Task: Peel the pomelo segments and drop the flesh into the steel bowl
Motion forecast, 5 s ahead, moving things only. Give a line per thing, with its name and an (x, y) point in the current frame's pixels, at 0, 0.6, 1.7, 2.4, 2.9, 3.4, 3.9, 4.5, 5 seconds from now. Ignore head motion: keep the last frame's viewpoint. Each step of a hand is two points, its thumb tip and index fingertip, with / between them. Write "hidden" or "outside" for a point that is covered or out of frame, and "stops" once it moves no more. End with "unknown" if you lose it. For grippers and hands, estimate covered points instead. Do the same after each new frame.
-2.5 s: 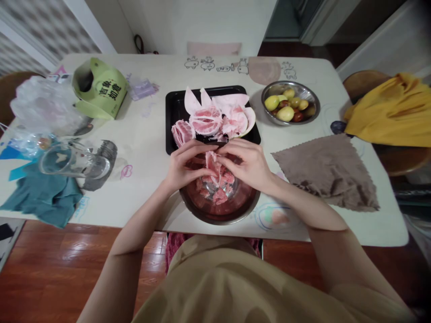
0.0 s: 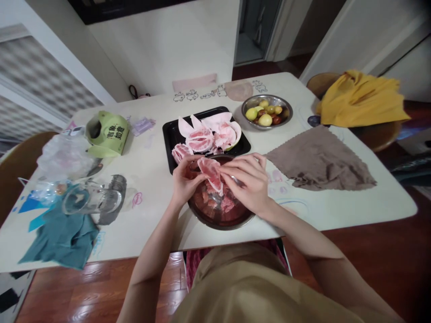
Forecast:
pink pomelo segment: (211, 172) (215, 178) (204, 171) (212, 172) (216, 172) (201, 162) stops
left hand: (210, 179)/(202, 157) (219, 191)/(215, 171) (210, 180)/(189, 167) (211, 174)/(210, 163) (213, 177)/(213, 165) (205, 168)/(196, 155) (210, 173)/(195, 158) (203, 169)/(195, 157) (199, 167)/(198, 157)
right hand: (224, 171)/(217, 171) (222, 177)/(216, 172) (227, 173)/(223, 173) (225, 175)/(223, 164) (228, 172)/(225, 163) (210, 162)/(213, 161) (210, 157)/(207, 159) (227, 132)/(223, 136) (219, 153)/(215, 154)

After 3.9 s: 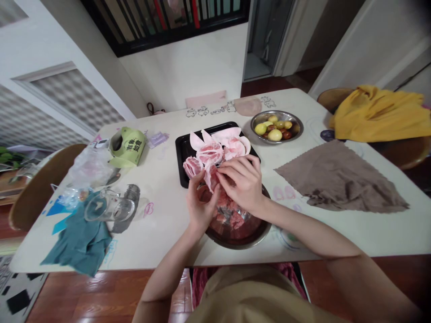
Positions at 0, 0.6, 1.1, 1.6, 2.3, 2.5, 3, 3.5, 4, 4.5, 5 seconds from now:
pink pomelo segment: (211, 178) (211, 177) (210, 178) (214, 179) (213, 181) (213, 181) (213, 181) (214, 184) (213, 185) (216, 183) (217, 186)
left hand: (219, 187)/(206, 172) (212, 183)/(205, 172) (209, 182)/(208, 172) (211, 186)/(207, 173) (212, 190)/(206, 180) (208, 190)/(207, 183) (211, 191)/(215, 183) (212, 195)/(216, 186) (211, 195)/(213, 186) (211, 190)/(215, 181) (215, 191)/(220, 182)
right hand: (220, 172)/(217, 174) (236, 147)/(232, 151) (229, 169)/(225, 169) (224, 177)/(225, 178) (224, 186)/(218, 177) (224, 186)/(218, 177) (221, 188)/(217, 185) (220, 192)/(216, 188) (223, 198)/(210, 187) (226, 193)/(214, 184) (228, 192)/(218, 184)

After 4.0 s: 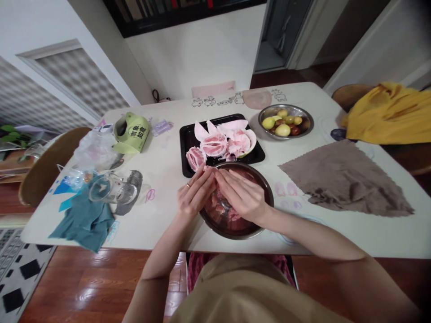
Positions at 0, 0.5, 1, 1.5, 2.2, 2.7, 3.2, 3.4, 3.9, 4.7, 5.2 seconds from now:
pink pomelo segment: (215, 175) (218, 174) (219, 176) (217, 177) (228, 164) (233, 155) (230, 154) (230, 154) (228, 159) (231, 159) (234, 158)
left hand: (213, 184)/(216, 175) (213, 180)/(218, 171) (217, 182)/(223, 173) (217, 180)/(220, 173) (223, 158)/(227, 154) (227, 159)/(232, 152) (227, 157)/(231, 152) (226, 157)/(231, 154) (223, 160)/(230, 149) (222, 149)/(221, 149) (227, 151)/(225, 144)
right hand: (225, 188)/(213, 176) (229, 184)/(217, 174) (230, 183)/(220, 174) (228, 185)/(217, 176) (239, 173)/(229, 159) (243, 168)/(236, 151) (240, 166)/(231, 150) (240, 166)/(231, 150) (235, 163)/(229, 144) (237, 158)/(231, 150) (240, 158)/(233, 147)

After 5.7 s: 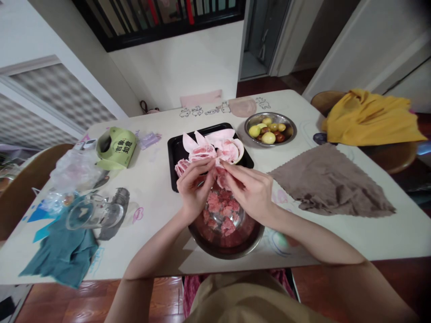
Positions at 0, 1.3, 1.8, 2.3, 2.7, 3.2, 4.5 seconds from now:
left hand: (214, 172)/(216, 165) (219, 175)/(215, 164) (217, 176)/(214, 169) (211, 174)/(214, 173) (210, 173)/(213, 174) (215, 175)/(220, 172) (213, 175)/(214, 171)

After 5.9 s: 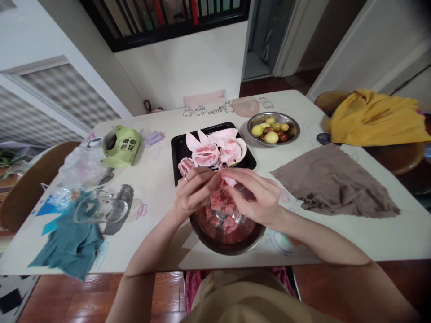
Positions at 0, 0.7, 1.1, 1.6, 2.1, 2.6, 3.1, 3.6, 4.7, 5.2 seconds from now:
pink pomelo segment: (227, 179) (223, 188) (232, 171) (229, 173) (228, 176) (234, 173) (229, 183) (229, 179) (225, 180) (225, 178)
left hand: (213, 183)/(224, 178) (212, 183)/(219, 181) (218, 182)/(226, 181) (228, 187)/(225, 176) (218, 179)/(225, 175) (223, 182)/(223, 177) (228, 182)/(223, 176) (222, 180)/(227, 172) (222, 182)/(224, 164) (214, 170)/(212, 161)
right hand: (230, 184)/(220, 175) (231, 178)/(226, 169) (239, 166)/(234, 154) (237, 171)/(229, 162) (233, 177)/(225, 168) (239, 166)/(236, 155) (230, 175)/(226, 168) (234, 173)/(228, 165) (229, 179)/(219, 166) (226, 176)/(223, 169)

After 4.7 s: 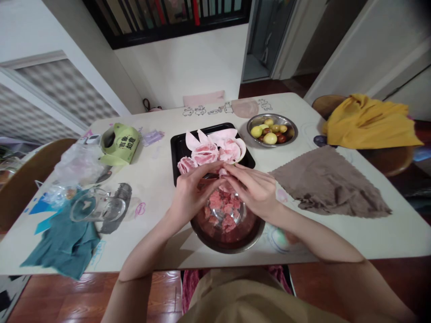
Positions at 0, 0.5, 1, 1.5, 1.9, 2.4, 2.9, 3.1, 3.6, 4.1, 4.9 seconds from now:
pink pomelo segment: (226, 179) (226, 177) (224, 171) (220, 173) (220, 171) (220, 169) (220, 170) (220, 170) (230, 170) (228, 172) (249, 155)
left hand: (223, 181)/(225, 162) (215, 169)/(213, 160) (215, 177)/(224, 166) (216, 177)/(221, 167) (215, 172)/(220, 167) (214, 172)/(222, 166) (216, 171)/(222, 167) (213, 168)/(219, 165) (196, 156)/(200, 159) (187, 152)/(188, 151) (258, 230)/(266, 219)
right hand: (230, 177)/(221, 165) (227, 175)/(224, 168) (229, 177)/(225, 168) (229, 184)/(222, 172) (230, 182)/(221, 169) (232, 176)/(223, 166) (231, 178)/(223, 168) (232, 178)/(223, 168) (238, 170)/(229, 163) (235, 171)/(225, 165) (245, 149)/(241, 144)

